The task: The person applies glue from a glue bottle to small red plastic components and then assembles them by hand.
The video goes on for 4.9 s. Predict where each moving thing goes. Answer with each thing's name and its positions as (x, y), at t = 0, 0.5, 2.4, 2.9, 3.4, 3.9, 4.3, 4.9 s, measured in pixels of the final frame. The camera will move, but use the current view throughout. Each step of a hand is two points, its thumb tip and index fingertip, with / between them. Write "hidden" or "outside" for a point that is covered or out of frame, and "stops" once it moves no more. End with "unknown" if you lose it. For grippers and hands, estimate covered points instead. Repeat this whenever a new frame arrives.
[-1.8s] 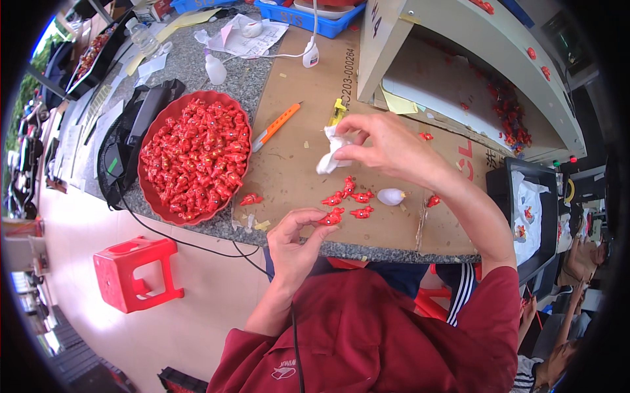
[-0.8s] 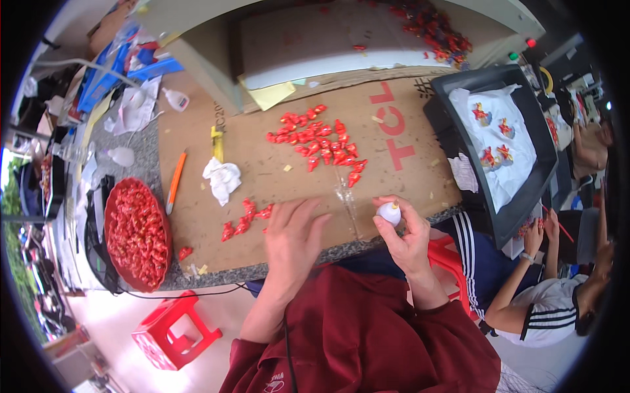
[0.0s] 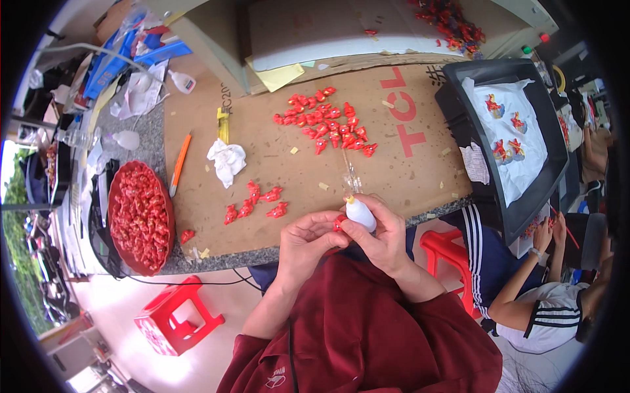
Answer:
white glue bottle with yellow nozzle: (360, 214) (367, 241) (365, 241) (370, 243) (371, 240) (371, 236) (367, 236) (373, 238)
small red plastic body piece: (339, 224) (321, 230) hidden (321, 227) (318, 227) (319, 228) (321, 229) (316, 226)
left hand: (338, 231)/(340, 215) (320, 235)/(317, 220) unknown
right hand: (345, 224)/(349, 201) (356, 249)/(364, 221) (354, 252)/(358, 227) (358, 254)/(363, 229) unknown

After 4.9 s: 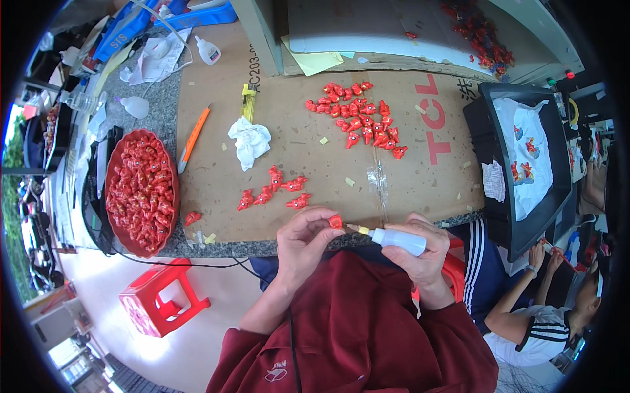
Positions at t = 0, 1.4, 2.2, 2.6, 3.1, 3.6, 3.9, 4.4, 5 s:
crumpled white tissue: (249, 141) (248, 146) (266, 149) stops
white glue bottle with yellow nozzle: (398, 241) (342, 181) stops
small red plastic body piece: (336, 222) (259, 215) (312, 220) (318, 227) (361, 244) (362, 246) (359, 249) (354, 250) (283, 229)
small red plastic head piece: hidden hidden hidden hidden (371, 241) (369, 242) (366, 245) (361, 245) (291, 221)
left hand: (337, 230)/(335, 213) (257, 220)/(262, 206) (316, 232)/(311, 213) (320, 236)/(314, 219) (356, 248)/(359, 232) (358, 251)/(357, 239) (354, 252)/(355, 242) (348, 252)/(348, 243) (288, 235)/(277, 223)
right hand: (380, 251)/(389, 226) (249, 150)/(245, 140) (324, 99)/(326, 93) (363, 133)/(355, 114) (376, 245)/(373, 229) (370, 247)/(368, 232) (366, 251)/(364, 236) (361, 252)/(358, 237) (286, 164)/(282, 136)

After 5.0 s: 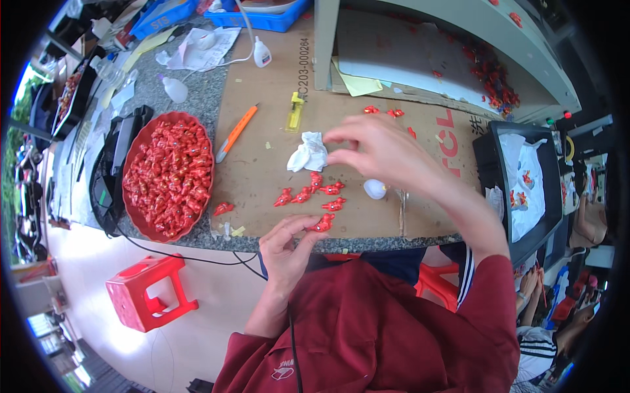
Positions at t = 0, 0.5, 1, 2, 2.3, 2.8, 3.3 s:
crumpled white tissue: (308, 153) (321, 210) (333, 129) stops
small red plastic figure: (302, 196) (302, 196) (302, 196) (302, 196) (302, 196) (300, 181) hidden
small red plastic figure: (332, 189) (332, 189) (332, 189) (332, 189) (324, 183) (313, 175) (303, 162)
small red plastic figure: (335, 204) (335, 204) (335, 204) (335, 204) (329, 203) (316, 183) (308, 170)
small red plastic body piece: (319, 226) (322, 229) (324, 231) (340, 242) (283, 206) hidden hidden
small red plastic head piece: (328, 219) (331, 223) (334, 226) (346, 238) (290, 205) hidden hidden
left hand: (322, 233)/(316, 220) (318, 221)/(304, 205) (325, 238)/(319, 224) (335, 247)/(335, 238) (286, 205)/(275, 184) (296, 193)/(290, 171) (291, 174)/(290, 157)
right hand: (338, 166)/(335, 142) (318, 211)/(312, 197) (349, 226)/(346, 207) (357, 247)/(359, 232) (324, 204)/(324, 169) (314, 194)/(314, 152) (304, 177)/(303, 150)

